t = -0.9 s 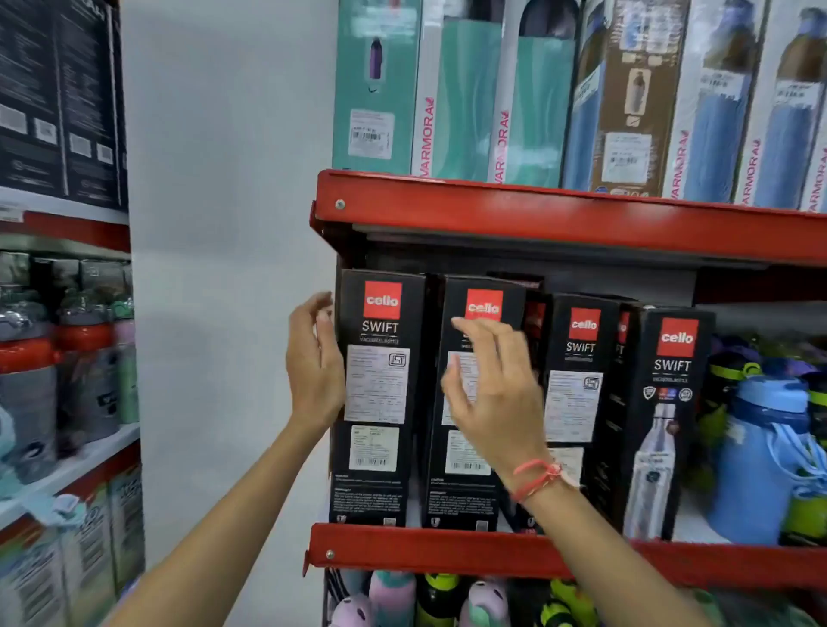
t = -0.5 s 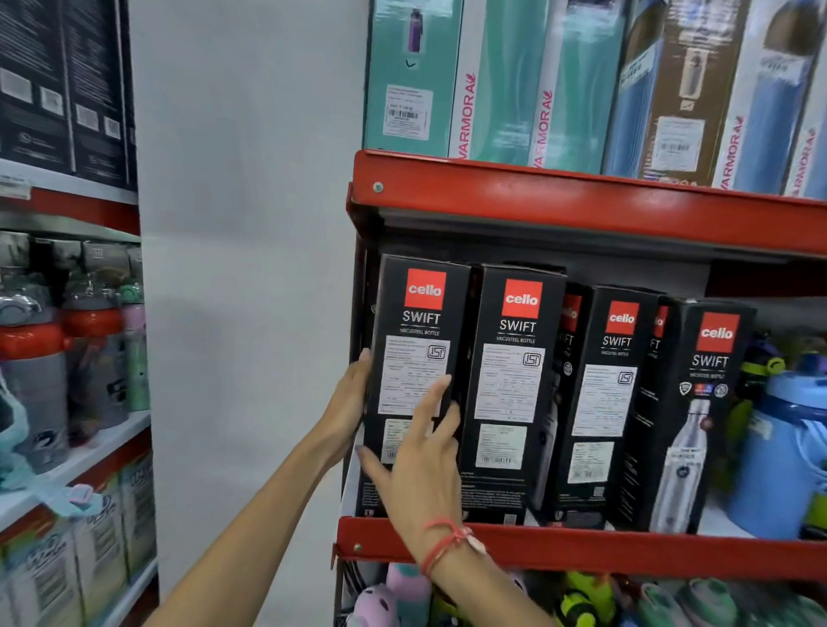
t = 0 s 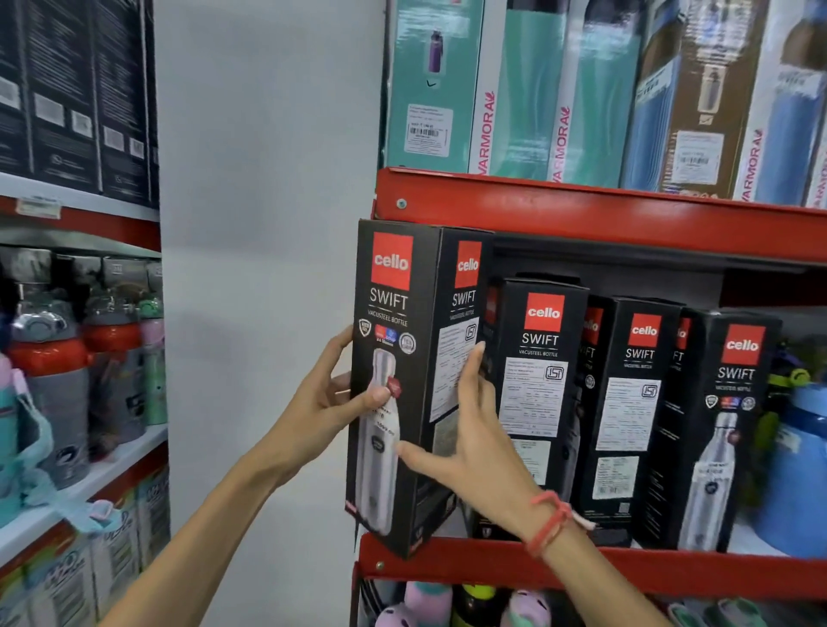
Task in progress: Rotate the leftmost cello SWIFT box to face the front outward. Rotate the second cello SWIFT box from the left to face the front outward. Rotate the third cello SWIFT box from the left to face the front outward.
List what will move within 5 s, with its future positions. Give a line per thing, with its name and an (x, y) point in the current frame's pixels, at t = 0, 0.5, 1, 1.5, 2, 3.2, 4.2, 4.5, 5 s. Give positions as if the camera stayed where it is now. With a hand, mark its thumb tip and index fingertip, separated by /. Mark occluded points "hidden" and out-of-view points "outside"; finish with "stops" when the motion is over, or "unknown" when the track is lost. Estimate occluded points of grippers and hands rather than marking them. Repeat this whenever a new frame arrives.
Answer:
black cello SWIFT bottle box: (413, 385) (414, 402) (430, 405) stops
black cello SWIFT bottle box: (532, 407) (532, 407) (532, 407) (559, 393) (565, 420) (531, 409) stops
black cello SWIFT bottle box: (625, 420) (625, 420) (625, 420) (625, 420) (625, 420) (625, 420) (639, 416) (613, 413) (593, 422)
left hand: (386, 391)/(371, 324) (412, 406)/(373, 338) (414, 412)/(374, 363) (497, 405)/(474, 358) (560, 440)/(513, 330) (531, 414)/(505, 358) (667, 465)/(622, 386) (643, 438)/(595, 375) (570, 433)/(548, 387)
right hand: (394, 442)/(488, 337) (424, 427)/(462, 345) (484, 403)/(549, 364) (511, 416)/(628, 341) (594, 449)/(620, 340) (585, 413)/(637, 370) (693, 470)/(728, 363) (647, 431)/(673, 345) (619, 437)/(650, 361)

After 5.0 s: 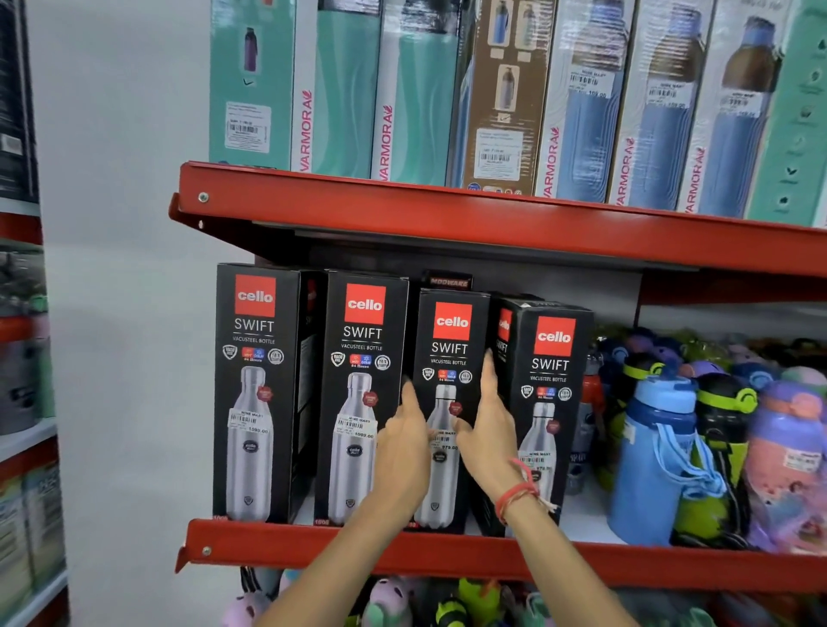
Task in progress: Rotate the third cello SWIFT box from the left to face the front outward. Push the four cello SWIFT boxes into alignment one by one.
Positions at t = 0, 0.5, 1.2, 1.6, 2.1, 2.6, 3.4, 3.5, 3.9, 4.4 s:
black cello SWIFT bottle box: (256, 394) (256, 394) (259, 389) (273, 389) stops
black cello SWIFT bottle box: (359, 398) (359, 398) (359, 398) (359, 398) (375, 394) stops
black cello SWIFT bottle box: (446, 410) (462, 406) (462, 406) (462, 406) (462, 406) (462, 406) (469, 406) stops
left hand: (414, 420)/(402, 376) (361, 404)/(361, 373) (168, 445)/(206, 402) (205, 450)/(213, 413) (332, 475)/(326, 431) (319, 474)/(327, 436) (427, 477)/(429, 448) (424, 478)/(429, 451) (514, 495)/(510, 463) (546, 492)/(526, 465)
right hand: (463, 423)/(492, 350) (419, 381)/(440, 327) (252, 446)/(300, 395) (298, 453)/(325, 404) (361, 474)/(401, 426) (396, 482)/(421, 432) (477, 477)/(501, 432) (477, 481)/(501, 434) (576, 473)/(588, 446) (551, 482)/(592, 440)

